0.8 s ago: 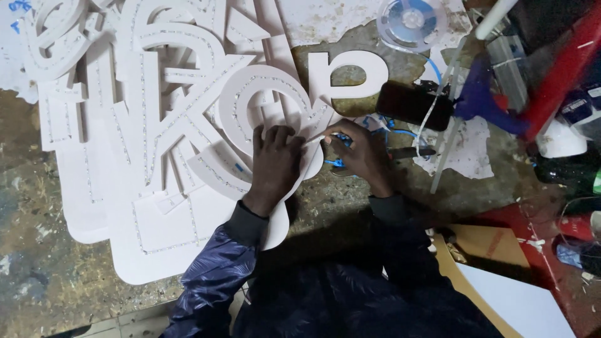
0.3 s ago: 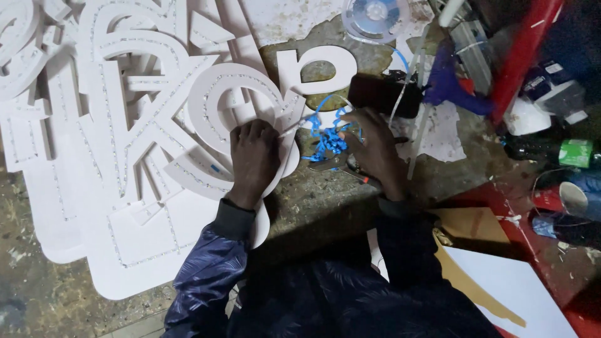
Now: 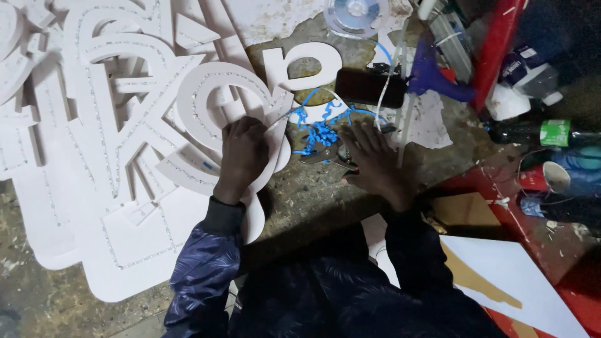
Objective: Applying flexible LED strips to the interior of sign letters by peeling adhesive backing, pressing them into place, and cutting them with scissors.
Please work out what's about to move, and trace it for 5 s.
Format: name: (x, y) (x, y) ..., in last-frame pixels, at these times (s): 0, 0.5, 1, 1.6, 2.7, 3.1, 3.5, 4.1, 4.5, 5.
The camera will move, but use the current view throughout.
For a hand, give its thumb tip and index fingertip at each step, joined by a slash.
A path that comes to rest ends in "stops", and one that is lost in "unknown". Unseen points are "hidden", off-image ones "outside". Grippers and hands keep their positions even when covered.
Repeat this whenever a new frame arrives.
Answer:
metal scissors: (331, 158) (332, 158) (345, 147) (350, 122) (310, 150) (308, 145) (306, 145) (299, 143) stops
white flexible LED strip: (277, 122) (275, 131) (272, 131) (273, 131) (277, 121) (273, 119) (270, 119) (265, 121) stops
left hand: (266, 140)/(267, 132) (257, 144)/(262, 124) (252, 146)/(261, 128) (244, 141)/(258, 125) (269, 131)/(269, 131) (267, 128)/(267, 129) (262, 123)/(263, 126) (266, 129)/(267, 132) stops
right hand: (348, 179)/(341, 136) (351, 177)/(345, 139) (359, 171)/(359, 136) (318, 142)/(332, 122) (311, 167)/(322, 155) (308, 157)/(332, 165) (308, 163)/(332, 171) (299, 162)/(320, 168) (299, 163)/(318, 171) (300, 161)/(314, 167)

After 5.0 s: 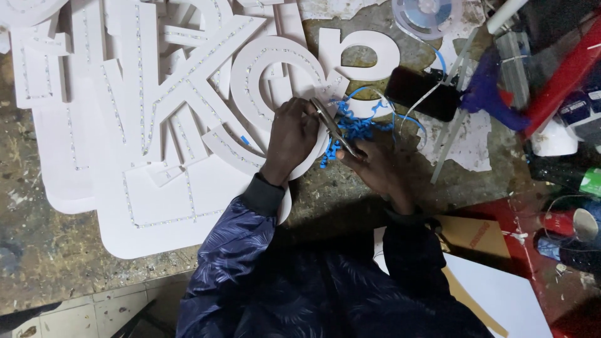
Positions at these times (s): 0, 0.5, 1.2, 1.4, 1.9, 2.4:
metal scissors: (339, 134) (342, 129) (378, 136) (405, 144) stops
left hand: (314, 117)/(315, 118) (312, 117)/(315, 117) (303, 118)/(321, 116) (303, 117)/(323, 116) (299, 117)/(313, 114) (305, 121)/(305, 123)
right hand: (340, 154)/(351, 164) (340, 151)/(354, 154) (355, 150)/(371, 120) (327, 129)/(332, 113) (323, 120)/(326, 115) (322, 112)/(323, 109)

